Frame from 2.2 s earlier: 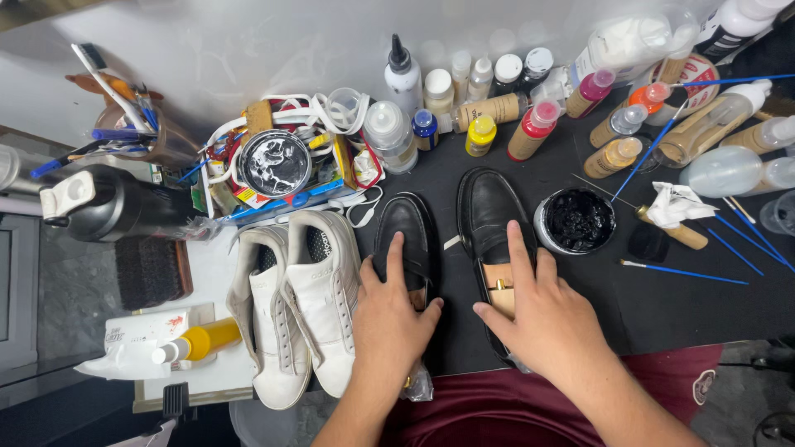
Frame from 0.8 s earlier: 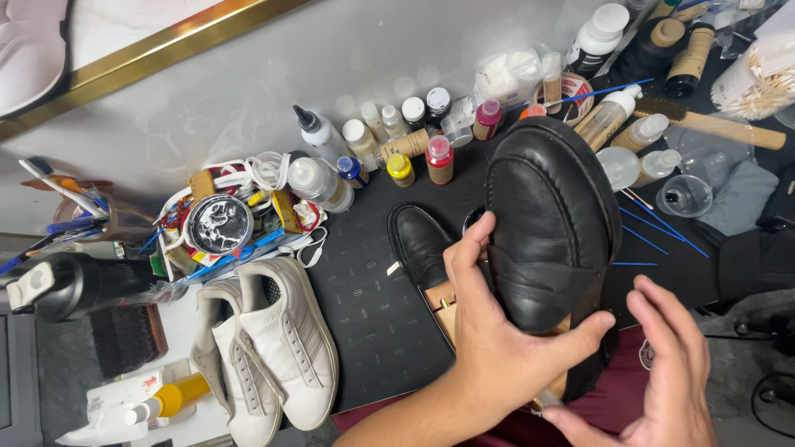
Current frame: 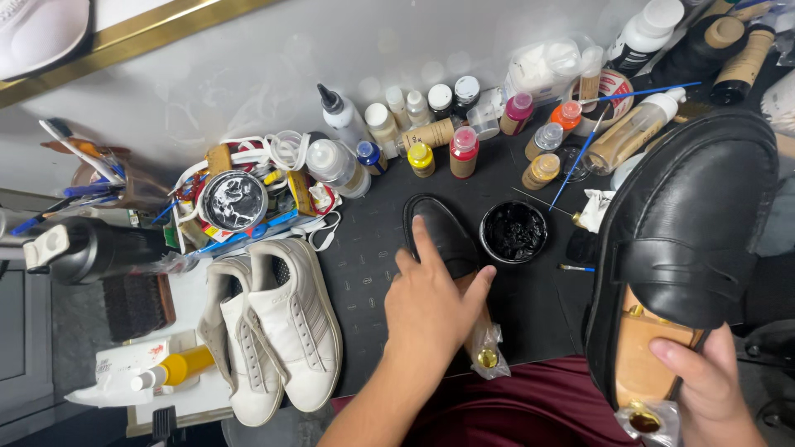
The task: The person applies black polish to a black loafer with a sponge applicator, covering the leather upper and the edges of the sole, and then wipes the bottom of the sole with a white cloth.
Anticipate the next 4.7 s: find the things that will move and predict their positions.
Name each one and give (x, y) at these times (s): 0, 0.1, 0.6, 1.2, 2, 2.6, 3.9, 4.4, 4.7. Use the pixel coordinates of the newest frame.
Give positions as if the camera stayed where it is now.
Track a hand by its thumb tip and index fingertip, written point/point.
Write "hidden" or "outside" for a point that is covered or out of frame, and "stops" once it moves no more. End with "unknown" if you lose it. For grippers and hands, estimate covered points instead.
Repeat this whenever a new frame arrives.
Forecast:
black leather loafer with shoe tree: (677, 273) (661, 269) (618, 296) (533, 328) (558, 323) (558, 325) (546, 323) stops
black leather loafer with shoe tree: (452, 271) (449, 271) (421, 290) (350, 284) (343, 288) stops
thin metal blade: (401, 259) (401, 259) (401, 259) (401, 259) (423, 245) (427, 247) hidden hidden (392, 221)
left hand: (498, 269)/(417, 209) (491, 259)/(403, 208) (438, 267)/(372, 200) (378, 276)/(318, 217) (406, 255)/(405, 249) (415, 255)/(414, 252) (420, 255)/(416, 239) (385, 215)/(389, 196) (376, 231)/(385, 204)
right hand: (660, 346)/(653, 299) (651, 337)/(651, 286) (618, 358)/(616, 305) (568, 362)/(538, 320) (580, 362)/(541, 322) (579, 362)/(541, 323) (576, 372)/(542, 338) stops

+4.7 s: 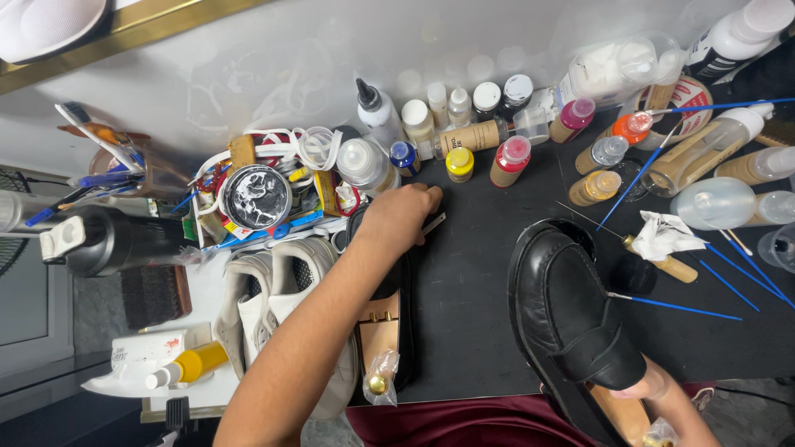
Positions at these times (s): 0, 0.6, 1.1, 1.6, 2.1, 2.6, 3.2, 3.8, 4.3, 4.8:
black leather loafer with shoe tree: (581, 341) (573, 337) (489, 316) (472, 312) (495, 317) (488, 315) (487, 314) (479, 324) (463, 322) (466, 289)
thin metal blade: (432, 225) (446, 191) (429, 186) stops
thin blue paintbrush: (674, 307) (674, 307) (674, 307) (674, 307) (674, 307) (656, 308) (694, 320) (746, 319) stops
black sponge applicator: (635, 276) (635, 276) (635, 276) (635, 276) (635, 276) (635, 276) (635, 276) (635, 276) (660, 281) (596, 265)
left hand: (415, 234)/(427, 207) (423, 207)/(431, 195) (499, 391)/(439, 303) (527, 412)/(445, 325) (529, 373)/(457, 294) (531, 333)/(482, 261) (531, 353)/(458, 261) (494, 353)/(429, 266) (473, 334)/(421, 270) (503, 308)/(434, 247)
right hand: (610, 394)/(577, 348) (609, 391)/(571, 343) (513, 354)/(490, 324) (490, 333)/(520, 360) (651, 314)/(674, 300) (667, 319)/(675, 312) (711, 334)/(707, 329) (641, 303)/(667, 274) (666, 294)/(678, 290) (602, 276)/(618, 261)

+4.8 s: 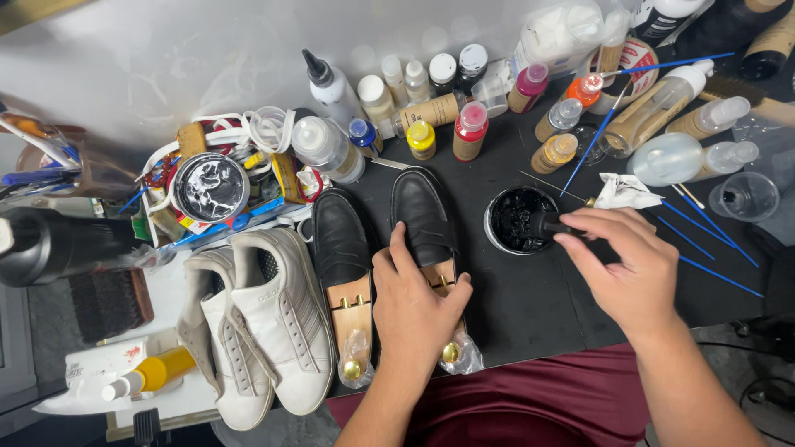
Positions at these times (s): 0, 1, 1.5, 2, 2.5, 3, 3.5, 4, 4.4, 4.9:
black leather loafer with shoe tree: (431, 263) (426, 261) (405, 272) (396, 275) (397, 273) (400, 272) (400, 275) (391, 273) stops
black sponge applicator: (555, 227) (533, 220) (528, 282) (524, 260) (522, 232) (547, 245) (469, 293) (460, 326) (460, 326) (453, 284)
left hand: (468, 279)/(396, 224) (472, 342)/(455, 353) (358, 311)/(367, 336) (344, 311)/(346, 338) (340, 313)/(343, 335) (353, 309)/(350, 332) (360, 304)/(357, 327) (339, 310)/(344, 334) stops
right hand: (561, 237)/(574, 220) (534, 229)/(536, 208) (541, 289)/(526, 262) (528, 265)/(519, 245) (519, 239)/(523, 221) (565, 240)/(548, 222) (485, 304)/(475, 277) (471, 328)/(461, 301) (465, 323)/(454, 297) (464, 293)/(458, 270)

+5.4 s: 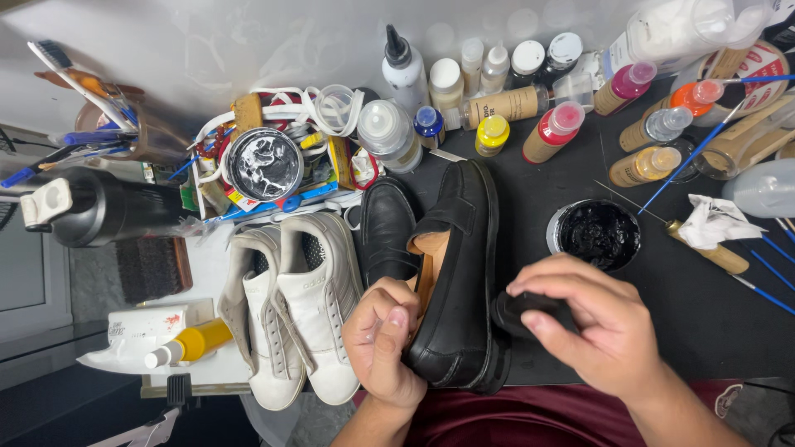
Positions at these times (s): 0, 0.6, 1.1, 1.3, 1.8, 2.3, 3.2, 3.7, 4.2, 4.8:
black leather loafer with shoe tree: (460, 276) (459, 275) (463, 276) (464, 275) (466, 273) (468, 274) (470, 269) (440, 269) (486, 257) (464, 257)
black sponge applicator: (519, 310) (520, 395) (508, 413) (528, 351) (539, 378) (544, 400) (500, 399) (570, 383) (579, 339) (604, 238)
left hand: (399, 313)/(399, 337) (399, 309)/(402, 334) (400, 304)/(402, 331) (406, 303)/(405, 330) (413, 295)/(411, 323) (408, 294)/(406, 323) (413, 281)/(408, 314) (365, 229)/(357, 275) (497, 343)/(420, 215) (490, 334)/(416, 227)
right hand: (525, 316)/(522, 289) (517, 392)/(528, 362) (510, 420)/(515, 390) (540, 367)/(551, 340) (535, 399)/(552, 381) (550, 416)/(562, 382) (499, 409)/(499, 405) (591, 395)/(586, 363) (606, 344)/(588, 315) (601, 249)/(606, 226)

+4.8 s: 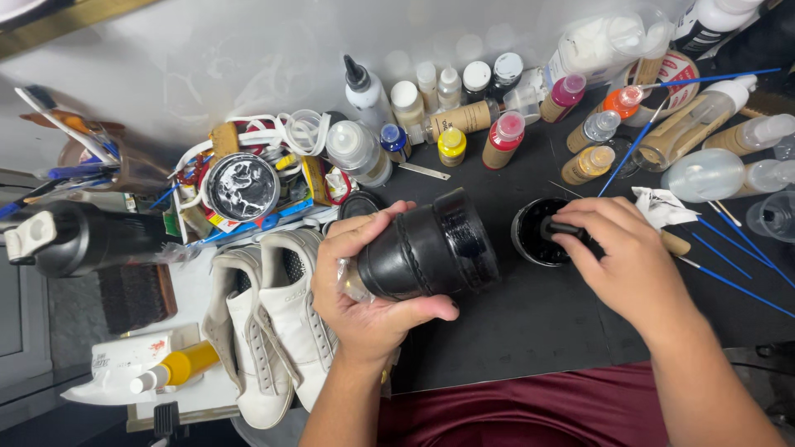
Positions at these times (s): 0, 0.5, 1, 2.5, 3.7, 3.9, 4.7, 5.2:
black leather loafer with shoe tree: (426, 248) (441, 244) (471, 249) (482, 247) (452, 233) (441, 224) (433, 221) (426, 232)
black sponge applicator: (559, 230) (555, 230) (541, 192) (574, 245) (547, 244) (521, 285) (566, 235) (564, 234)
left hand: (453, 316)/(382, 225) (474, 312)/(402, 215) (500, 318)/(430, 220) (515, 317)/(448, 220) (483, 300)/(416, 211) (472, 288)/(403, 198) (460, 283)/(390, 198) (453, 285)/(398, 195)
right hand: (557, 240)/(559, 219) (554, 240)/(554, 218) (563, 202)/(557, 155) (581, 260)/(558, 206) (558, 264)/(561, 228) (538, 311)/(527, 277) (565, 245)/(563, 222) (564, 245)/(564, 224)

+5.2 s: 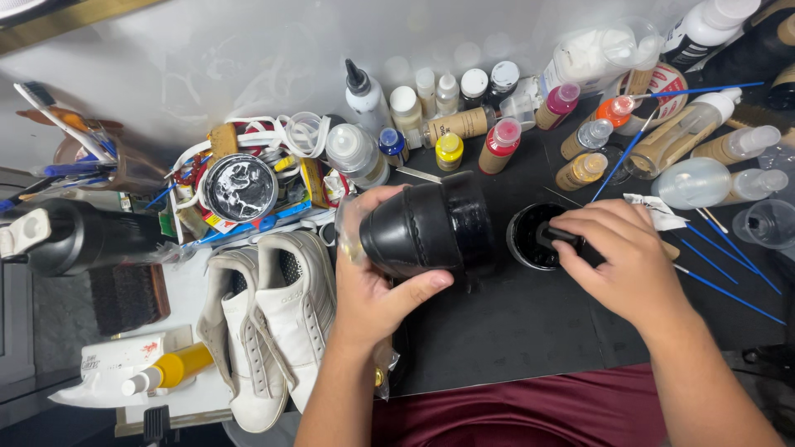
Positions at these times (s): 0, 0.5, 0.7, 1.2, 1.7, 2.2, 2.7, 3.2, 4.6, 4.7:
black leather loafer with shoe tree: (426, 230) (465, 323) (464, 329) (463, 330) (464, 327) (463, 330) (466, 332) (466, 327) (450, 269) (446, 265)
black sponge applicator: (559, 236) (561, 269) (537, 267) (531, 272) (524, 287) (522, 278) (531, 265) (520, 310) (499, 376) (499, 390)
left hand: (453, 282)/(399, 194) (470, 272)/(447, 232) (475, 276)/(449, 240) (470, 267)/(446, 240) (460, 254)/(448, 227) (463, 258)/(450, 226) (468, 257)/(448, 229) (468, 254)/(444, 228) (433, 177)/(418, 168) (428, 177)/(411, 167)
right hand: (559, 247)/(558, 226) (575, 276)/(598, 240) (546, 273)/(561, 244) (541, 286)/(548, 262) (534, 299)/(538, 277) (534, 291)/(542, 262) (536, 282)/(542, 252) (530, 313)/(527, 290) (515, 403)/(507, 368) (519, 412)/(509, 379)

